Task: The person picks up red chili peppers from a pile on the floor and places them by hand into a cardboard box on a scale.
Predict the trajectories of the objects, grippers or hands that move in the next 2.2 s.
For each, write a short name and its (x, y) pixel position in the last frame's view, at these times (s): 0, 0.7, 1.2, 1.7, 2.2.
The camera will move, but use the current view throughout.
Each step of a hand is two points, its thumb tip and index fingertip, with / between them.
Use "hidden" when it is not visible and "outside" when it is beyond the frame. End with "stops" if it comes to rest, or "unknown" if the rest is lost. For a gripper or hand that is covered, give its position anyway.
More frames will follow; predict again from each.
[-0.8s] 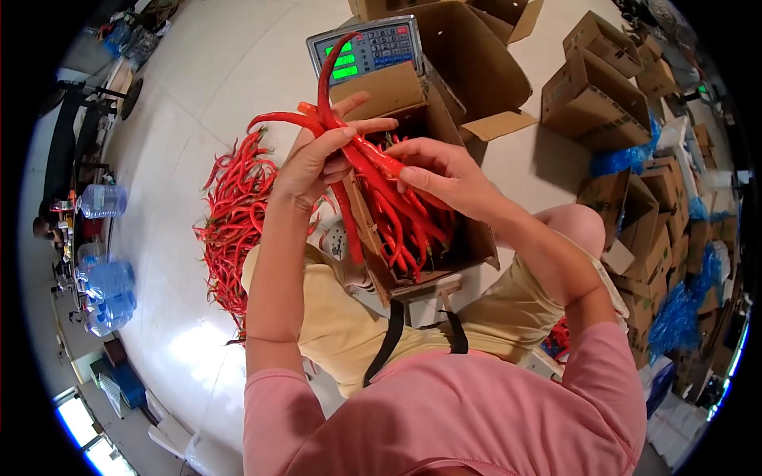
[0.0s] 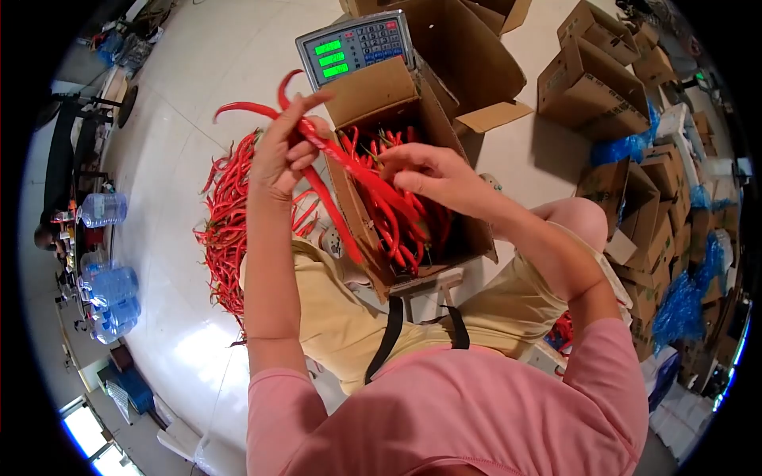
bunch of red chili peppers: (312, 140) (320, 157) (252, 186) (259, 180) (289, 170)
long red chili pepper: (361, 171) (385, 123) hidden hidden hidden
empty open cardboard box: (461, 57) (461, 57) (461, 57) (461, 57) (506, 84)
left hand: (294, 95)/(326, 96) (298, 104)/(316, 97) (204, 133)/(216, 118) (234, 132)/(249, 124) (307, 134)/(305, 140)
right hand: (398, 179)/(384, 161) (408, 176)/(398, 163) (449, 138)/(457, 112) (494, 123)/(496, 130) (582, 128)/(584, 129)

